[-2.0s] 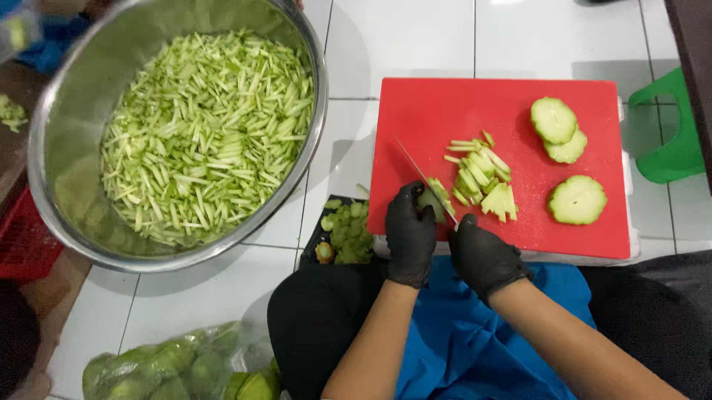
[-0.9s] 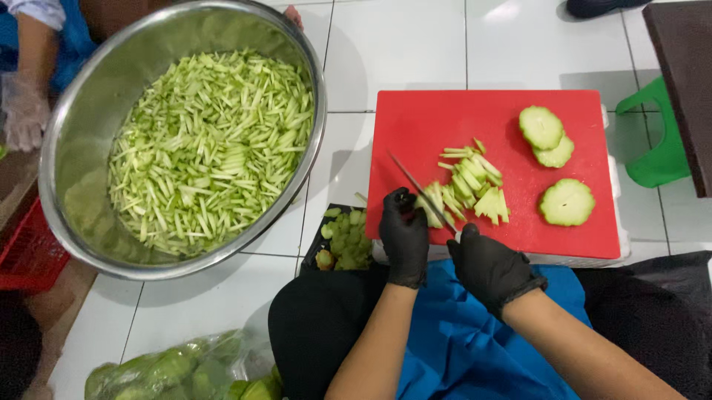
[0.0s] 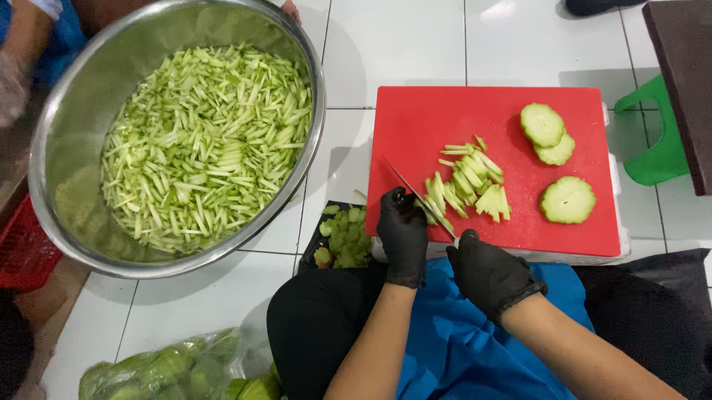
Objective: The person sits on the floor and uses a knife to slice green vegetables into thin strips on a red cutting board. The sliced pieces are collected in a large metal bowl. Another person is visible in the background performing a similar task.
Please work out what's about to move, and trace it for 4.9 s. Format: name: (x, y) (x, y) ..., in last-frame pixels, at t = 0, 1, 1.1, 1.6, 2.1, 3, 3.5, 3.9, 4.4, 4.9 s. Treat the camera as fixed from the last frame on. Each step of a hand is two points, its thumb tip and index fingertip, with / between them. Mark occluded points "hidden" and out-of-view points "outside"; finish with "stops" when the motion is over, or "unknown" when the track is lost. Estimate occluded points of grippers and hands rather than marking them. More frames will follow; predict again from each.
white-handled kitchen knife: (437, 218) (435, 220) (432, 217) (442, 207) (458, 209) (452, 199) (450, 198) (454, 195) (625, 149) (689, 154)
pile of green vegetable strips: (473, 181) (473, 181) (473, 181) (466, 186) (481, 180) (488, 185) stops
small handful of vegetable strips: hidden hidden hidden hidden (439, 196) (427, 189) (422, 189) (417, 189) (174, 139) hidden
left hand: (418, 209)/(404, 190) (415, 208)/(400, 193) (416, 207)/(399, 193) (419, 198)/(411, 191) (417, 183)/(452, 171) (452, 199)/(451, 191) (437, 189)/(445, 186) (423, 185)/(435, 183) (192, 121)/(189, 136) (580, 226)/(552, 191)
right hand: (450, 253)/(466, 252) (450, 257)/(467, 255) (449, 254)/(464, 251) (453, 237)/(465, 243) (484, 225)/(472, 242) (469, 225)/(460, 242) (462, 224)/(450, 235) (467, 220)/(455, 233) (628, 186)/(594, 191) (687, 185)/(646, 186)

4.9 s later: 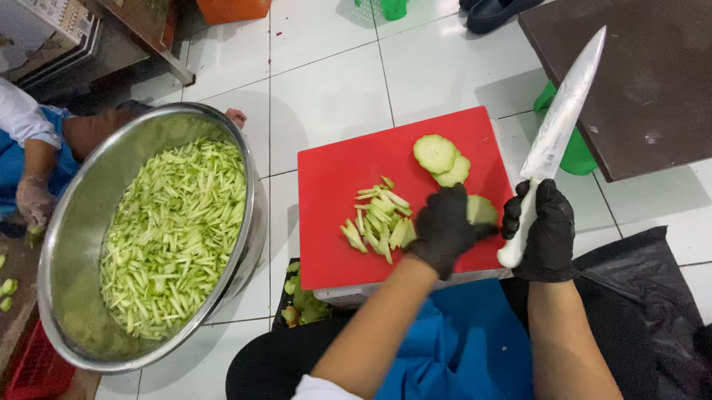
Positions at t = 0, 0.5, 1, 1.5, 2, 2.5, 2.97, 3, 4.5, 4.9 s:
white-handled kitchen knife: (545, 153) (424, 213) (395, 222) (378, 232) (375, 221) (372, 221) (373, 225) (371, 221) (374, 233) (371, 222)
large round green vegetable slice: (478, 212) (331, 221) (352, 241) (344, 236) (342, 236) (344, 237) (344, 238) (341, 235) stops
pile of green vegetable strips: (380, 219) (380, 219) (397, 208) (388, 204) stops
left hand: (490, 234)/(460, 205) (330, 220)/(315, 204) (355, 239)/(343, 214) (354, 235)/(339, 207) (353, 236)/(321, 201) (351, 231)/(317, 201) (348, 231)/(315, 203) (346, 230)/(314, 202) stops
right hand: (549, 182)/(524, 188) (439, 247)/(434, 246) (409, 257)/(427, 260) (395, 264)/(414, 261) (390, 252)/(408, 248) (386, 245)/(403, 244) (388, 253)/(404, 248) (386, 250)/(402, 246) (392, 263)/(410, 257) (384, 247)/(399, 246)

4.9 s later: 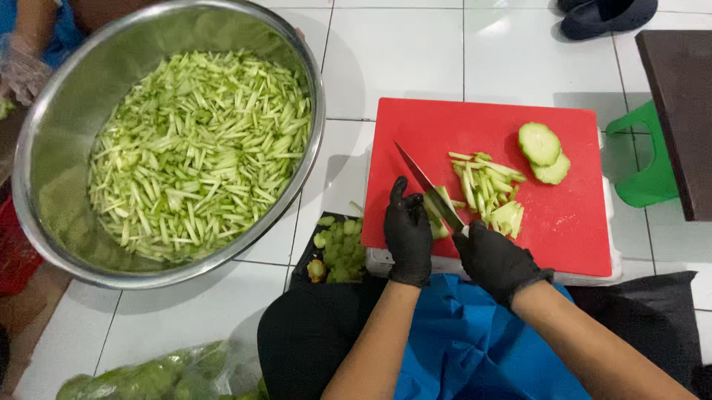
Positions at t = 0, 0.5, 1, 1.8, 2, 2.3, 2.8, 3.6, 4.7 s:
white-handled kitchen knife: (446, 208) (458, 220) (457, 235) (444, 230) (440, 219) (442, 229) (436, 226) (433, 232) (428, 235)
large round green vegetable slice: (437, 212) (434, 219) (435, 221) (435, 223) (432, 217) (431, 220) (429, 221) (427, 226) (423, 230)
left hand: (419, 208)/(401, 177) (417, 211)/(403, 181) (419, 206)/(401, 180) (417, 208)/(400, 183) (417, 215)/(406, 184) (415, 213)/(398, 184) (415, 215)/(399, 192) (411, 215)/(398, 195) (413, 223)/(392, 201)
right hand: (459, 238)/(470, 240) (474, 262)/(492, 263) (480, 288)/(492, 279) (462, 270)/(477, 266) (449, 250)/(465, 248) (457, 265)/(474, 262) (453, 263)/(469, 261) (442, 262)/(458, 261) (441, 270)/(457, 264)

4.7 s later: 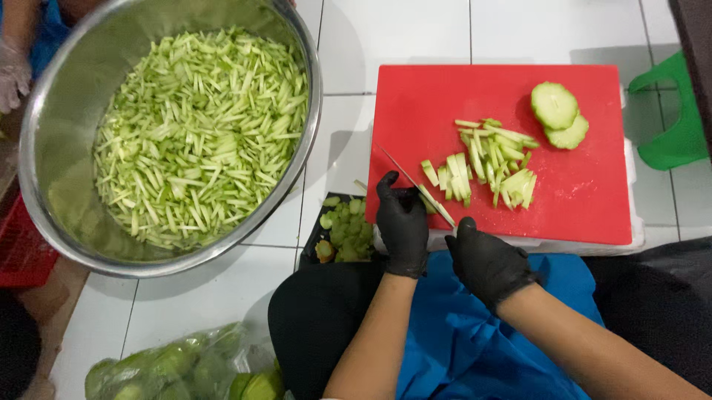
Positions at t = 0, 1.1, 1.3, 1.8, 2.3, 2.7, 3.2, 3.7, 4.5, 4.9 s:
white-handled kitchen knife: (436, 207) (435, 209) (429, 210) (477, 188) (493, 193) (491, 182) (605, 150) (654, 135) (503, 184) (480, 195)
stack of two round vegetable slices: (560, 114) (560, 114) (560, 114) (560, 114) (560, 114) (560, 114) (560, 114) (573, 118) (401, 186) (406, 181)
handful of vegetable strips: hidden hidden hidden (452, 181) (455, 181) (445, 175) (195, 140) hidden hidden hidden
left hand: (419, 195)/(396, 173) (417, 197)/(398, 177) (419, 197)/(398, 181) (427, 188)/(424, 164) (494, 201)/(519, 174) (480, 204)/(497, 180) (247, 130)/(215, 111) (569, 152)/(587, 90) (403, 201)/(386, 172) (417, 183)/(389, 166)
right hand: (450, 242)/(467, 235) (451, 244)/(466, 241) (441, 242)/(457, 241) (498, 226)/(513, 222) (515, 232)/(526, 213) (507, 223)/(519, 209) (603, 183)/(592, 177) (637, 171)/(625, 166) (519, 218)/(505, 217) (496, 228)/(486, 228)

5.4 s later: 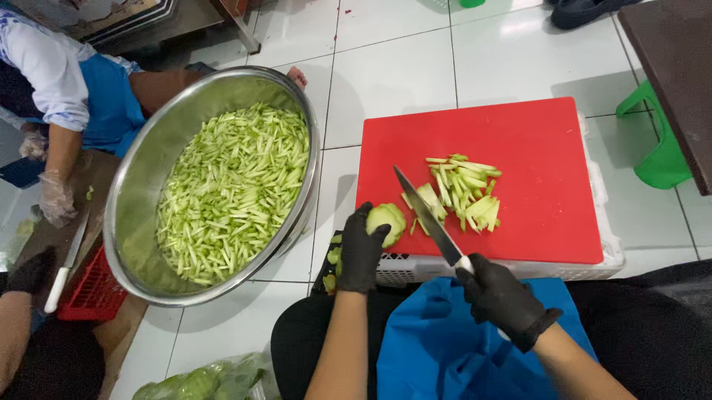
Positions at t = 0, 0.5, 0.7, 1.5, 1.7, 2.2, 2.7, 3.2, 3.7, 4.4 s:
white-handled kitchen knife: (447, 244) (441, 247) (438, 252) (445, 217) (437, 215) (432, 212) (436, 212) (434, 206) (433, 203) (430, 209)
stack of two round vegetable slices: (385, 224) (387, 226) (387, 224) (412, 217) stops
left hand: (387, 227)/(367, 203) (398, 240)/(371, 199) (396, 239)/(369, 198) (419, 230)/(403, 194) (412, 223)/(404, 197) (411, 223)/(401, 195) (406, 219)/(395, 184) (409, 218)/(391, 184) (409, 213)/(384, 179) (402, 210)/(379, 180)
right hand: (459, 275)/(461, 282) (455, 285)/(467, 282) (448, 286)/(460, 286) (458, 248)/(474, 251) (452, 245)/(471, 247) (445, 245)/(459, 244) (453, 246)/(469, 242) (445, 235)/(461, 237) (445, 234)/(459, 234) (446, 243)/(462, 239)

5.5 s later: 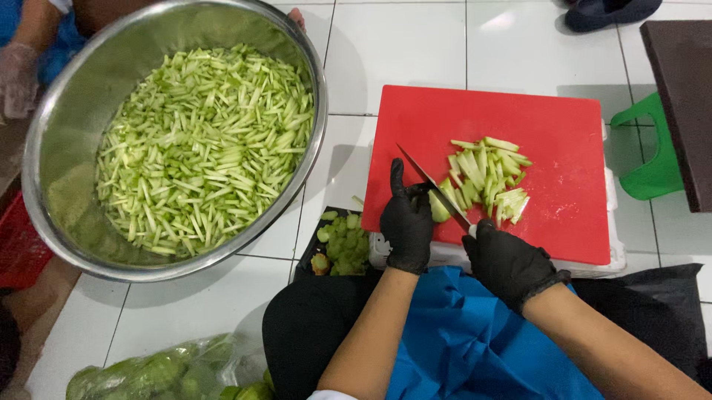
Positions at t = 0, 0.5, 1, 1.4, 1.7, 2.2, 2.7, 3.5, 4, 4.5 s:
white-handled kitchen knife: (452, 209) (452, 210) (449, 205) (447, 202) (449, 210) (448, 200) (442, 203) (446, 219) (442, 208) (432, 203)
left hand: (424, 194)/(395, 159) (422, 194)/(398, 158) (423, 195)/(403, 162) (422, 199)/(405, 165) (420, 199)/(401, 168) (420, 200)/(407, 169) (420, 201)/(406, 171) (419, 204)/(400, 175) (417, 202)/(403, 181) (418, 200)/(405, 177)
right hand: (468, 242)/(484, 240) (470, 260)/(485, 246) (465, 239)/(481, 236) (458, 236)/(475, 233) (466, 244)/(481, 242) (458, 227)/(471, 227) (454, 236)/(469, 234) (465, 259)/(481, 257) (454, 242)/(471, 239) (441, 239)/(457, 234)

